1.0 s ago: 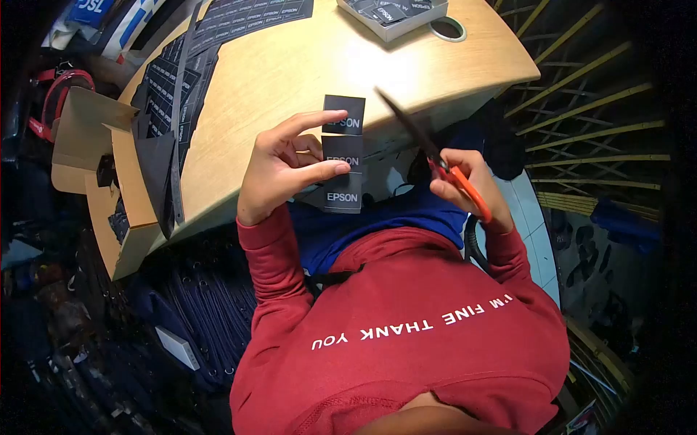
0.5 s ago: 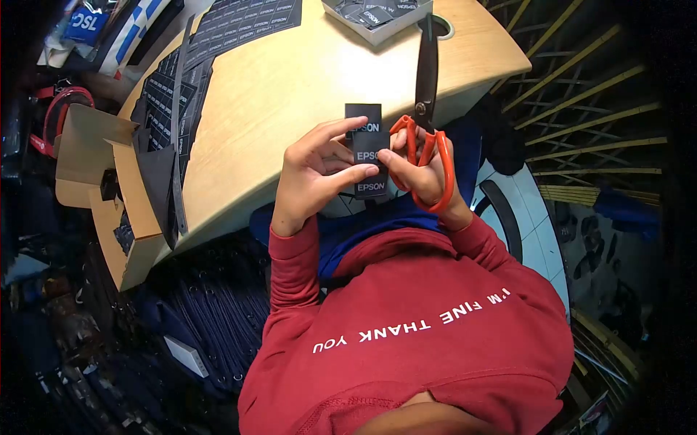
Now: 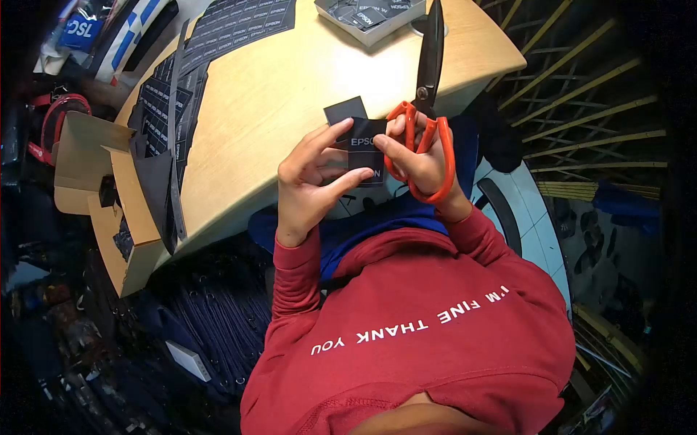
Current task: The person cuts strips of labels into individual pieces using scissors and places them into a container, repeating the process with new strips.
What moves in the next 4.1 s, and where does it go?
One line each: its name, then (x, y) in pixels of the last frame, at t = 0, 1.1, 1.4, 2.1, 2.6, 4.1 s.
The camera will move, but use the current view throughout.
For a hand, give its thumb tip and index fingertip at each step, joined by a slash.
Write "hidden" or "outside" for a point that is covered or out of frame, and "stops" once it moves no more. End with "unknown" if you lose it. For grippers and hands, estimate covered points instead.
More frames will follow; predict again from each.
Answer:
orange-handled scissors: (425, 107) (426, 176) (419, 180) (418, 183) (416, 183) (446, 184)
bunch of black EPSON labels: (363, 144) (327, 137) (348, 157) (355, 163) (352, 162) outside
left hand: (365, 174)/(346, 121) (333, 174)/(320, 119) (346, 192)/(346, 135) (352, 200)/(356, 145) (351, 201)/(355, 144) outside
right hand: (377, 142)/(390, 140) (443, 205)/(440, 187) (442, 204)/(439, 194) (449, 201)/(438, 198) (435, 200)/(451, 195) (444, 198)/(459, 207)

